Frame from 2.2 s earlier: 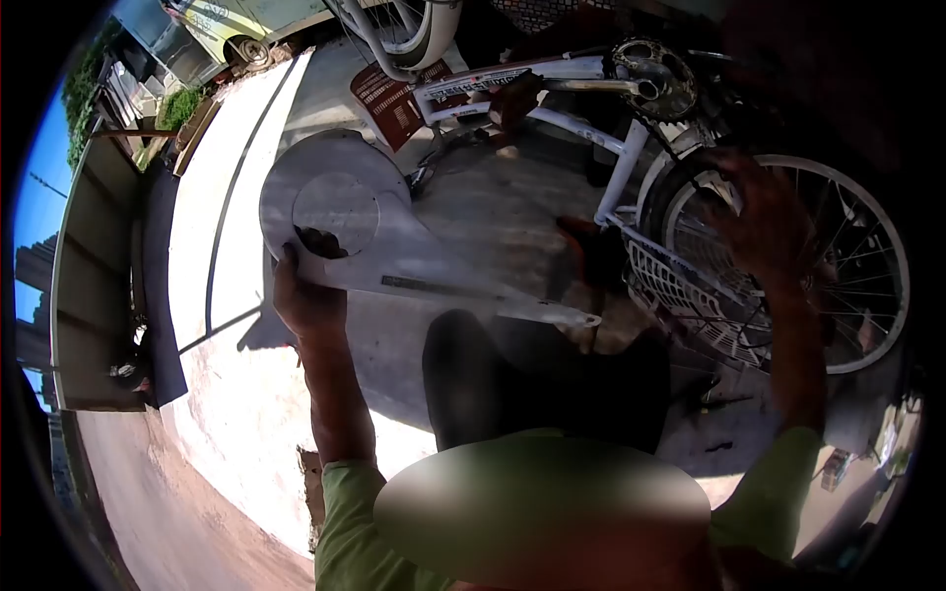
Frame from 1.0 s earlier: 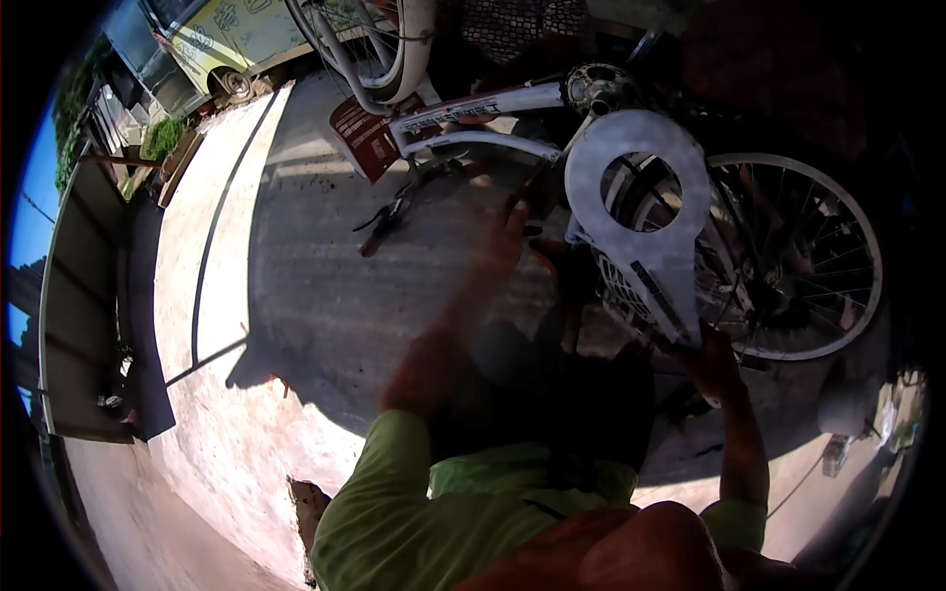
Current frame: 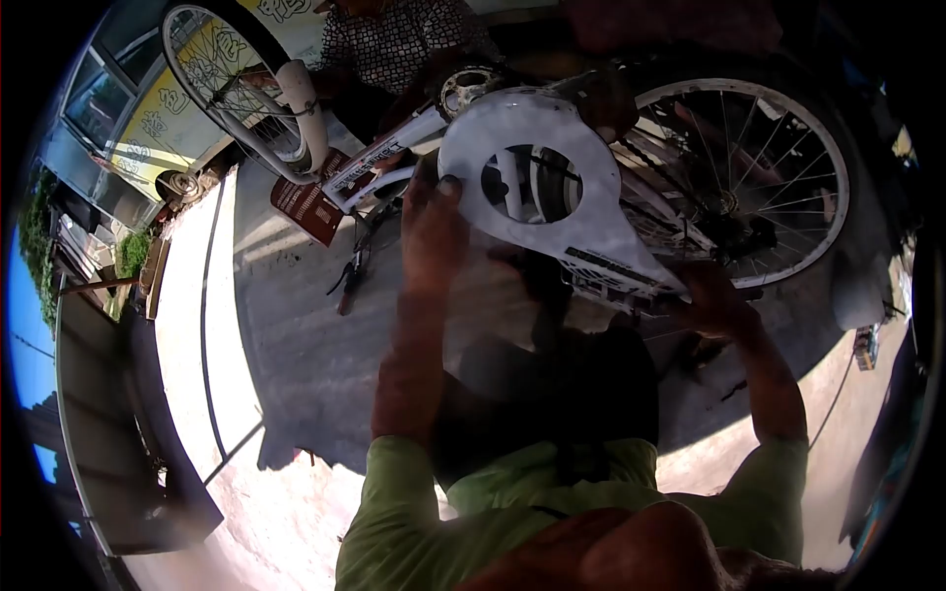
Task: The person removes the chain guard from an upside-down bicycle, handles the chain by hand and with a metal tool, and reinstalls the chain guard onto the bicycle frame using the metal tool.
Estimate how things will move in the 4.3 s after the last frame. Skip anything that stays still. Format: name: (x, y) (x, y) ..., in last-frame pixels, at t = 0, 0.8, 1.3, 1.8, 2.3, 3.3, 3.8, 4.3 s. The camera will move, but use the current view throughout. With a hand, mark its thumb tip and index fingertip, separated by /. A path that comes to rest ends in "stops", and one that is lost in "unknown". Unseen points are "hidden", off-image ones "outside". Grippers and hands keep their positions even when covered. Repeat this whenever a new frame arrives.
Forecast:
white chain guard: (584, 229) (546, 137) (536, 142) (540, 132) (528, 126) (542, 151) (537, 150) (544, 148)
left hand: (439, 169)/(454, 135) (448, 94)/(434, 89) (474, 116)/(439, 73) (475, 120)/(429, 74) (425, 77)/(418, 61) (446, 108)/(425, 74) (451, 125)/(437, 86) (455, 106)/(437, 77)
right hand: (662, 309)/(662, 266) (631, 198)/(630, 187) (630, 201)/(636, 196) (647, 176)/(657, 155) (636, 184)/(650, 165) (633, 258)/(638, 235) (649, 294)/(656, 271) (666, 281)/(684, 258)

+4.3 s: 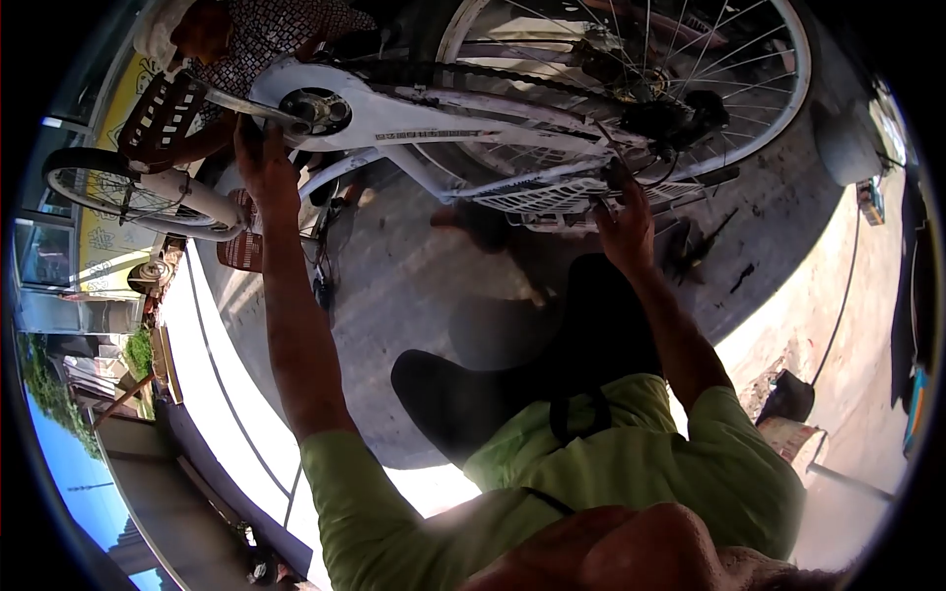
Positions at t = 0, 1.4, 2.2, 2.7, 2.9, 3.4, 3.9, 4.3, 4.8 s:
white chain guard: (381, 121) (460, 76) (465, 56) (468, 45) (456, 66) (385, 125) (430, 110) (381, 124) (386, 117)
left hand: (277, 130)/(251, 112) (282, 215)/(270, 198) (425, 393)/(419, 392) (353, 364)/(349, 355) (356, 346)/(351, 329) (528, 220)/(527, 205) (580, 158)/(574, 143) (557, 165)/(561, 150) (558, 167)/(566, 164)
right hand: (602, 200)/(615, 167) (615, 149)/(630, 115) (656, 134)/(657, 93) (634, 138)/(646, 102) (620, 145)/(631, 111) (611, 160)/(624, 127) (618, 161)/(628, 126) (615, 165)/(620, 119) (582, 195)/(586, 176)

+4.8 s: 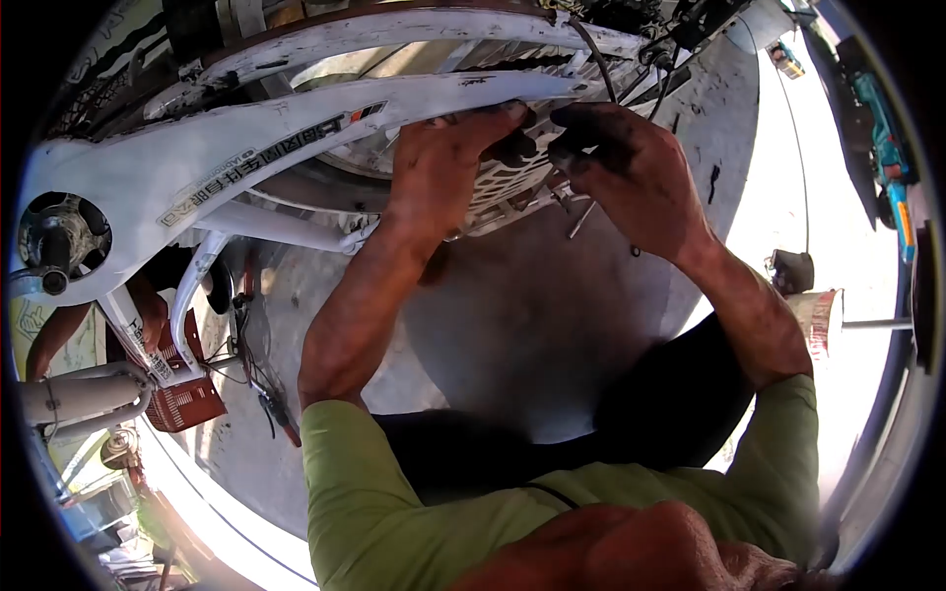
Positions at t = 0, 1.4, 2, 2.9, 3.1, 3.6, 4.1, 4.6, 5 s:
white chain guard: (185, 170) (168, 161) (165, 160) (162, 161) (160, 163) (159, 167) (158, 165) stops
left hand: (511, 124)/(522, 114) (484, 93)/(492, 96) (496, 92)/(485, 89) (489, 84)/(495, 89) (491, 83)/(497, 81) (495, 87)/(492, 78) stops
right hand: (574, 154)/(566, 122) (524, 129)/(533, 105) (594, 105)/(597, 78) (590, 89)/(588, 78) (588, 89)/(584, 75) (579, 97)/(589, 71) (582, 95)/(591, 77) (578, 88)/(589, 83) (580, 86)/(582, 90)

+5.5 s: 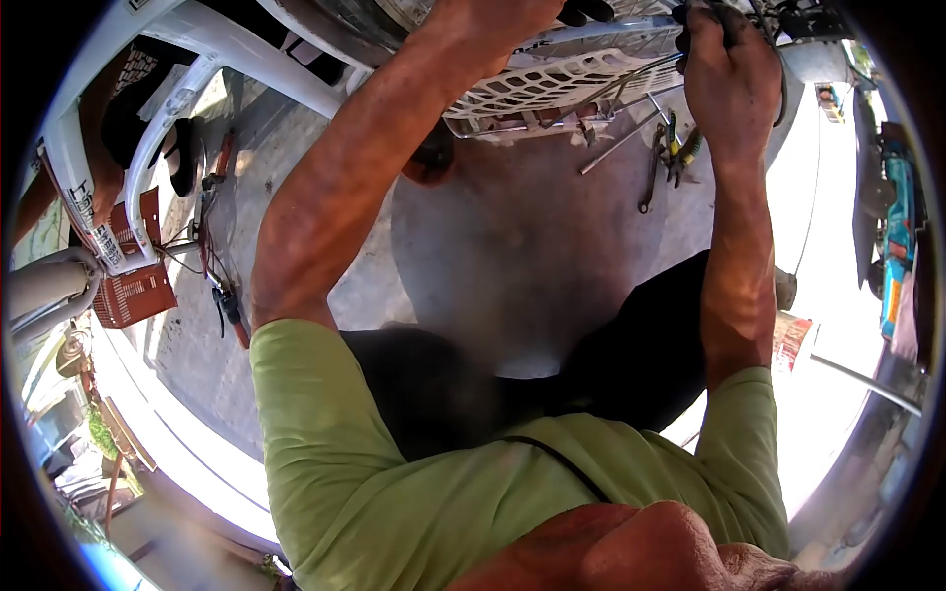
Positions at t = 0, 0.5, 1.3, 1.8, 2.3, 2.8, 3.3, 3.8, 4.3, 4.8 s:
left hand: outside outside (577, 35)/(572, 4) (284, 385)/(285, 385) (361, 421)/(359, 425) (206, 284)/(199, 278) unknown
right hand: (696, 12)/(701, 14) (695, 11)/(700, 13) (655, 18)/(638, 24) (506, 165)/(507, 158) (545, 176)/(523, 155) (403, 219)/(379, 173) unknown

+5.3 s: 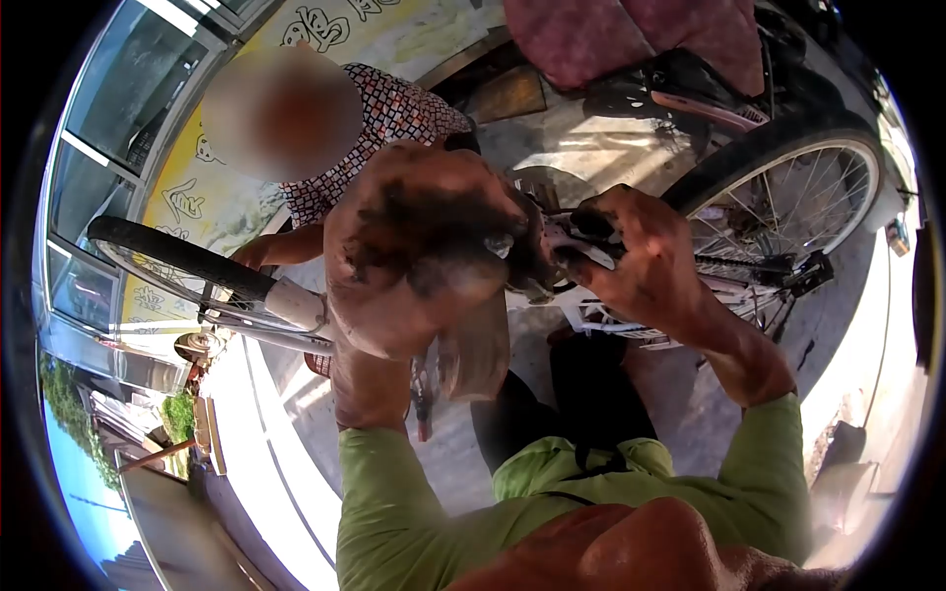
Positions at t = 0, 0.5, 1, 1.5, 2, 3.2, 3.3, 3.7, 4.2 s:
white chain guard: (565, 244) (557, 246) (572, 250) (561, 256) (598, 269) (580, 291) (581, 288) (589, 274) (552, 256)
rusty pedal with crank arm: (470, 340) (371, 358) (378, 361) stops
left hand: (459, 288)/(430, 154) (378, 331)/(377, 286) (429, 292)/(440, 230) (453, 290)/(456, 275) (460, 284)/(468, 247) (465, 295)/(472, 259) stops
right hand: (576, 259)/(595, 216) (568, 261)/(575, 220) (557, 253)/(545, 212) (550, 273)/(538, 210) (562, 385)/(551, 349) (552, 315)/(547, 294) (551, 310)/(546, 291) (580, 368)/(567, 343) (552, 260)/(546, 207)

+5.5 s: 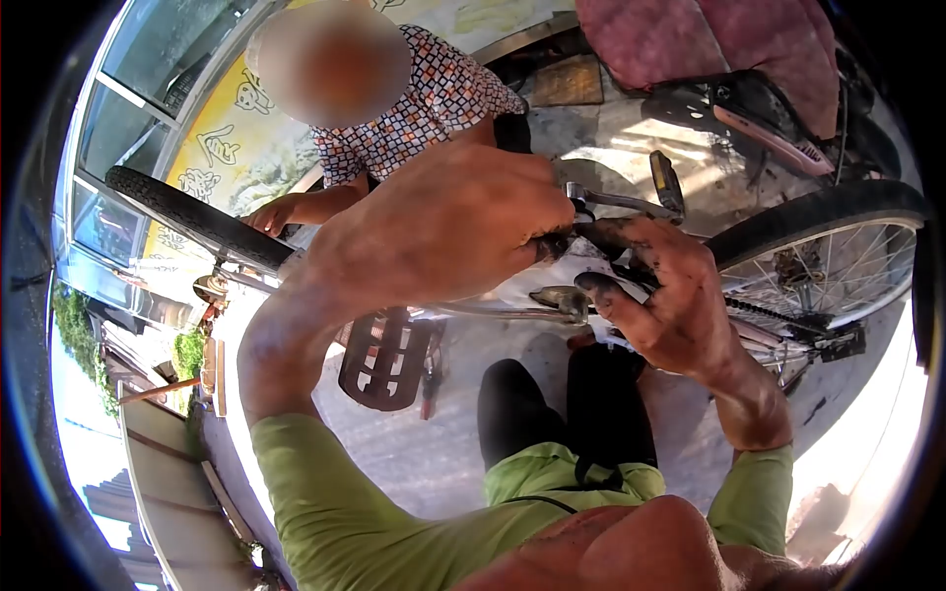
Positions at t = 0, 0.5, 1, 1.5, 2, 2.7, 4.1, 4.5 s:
left hand: (529, 244)/(548, 223) (523, 248)/(539, 235) (527, 247)/(548, 233) (540, 243)/(558, 227) (540, 246)/(558, 225) (540, 250)/(562, 226) (558, 248)/(559, 230) (546, 248)/(551, 223)

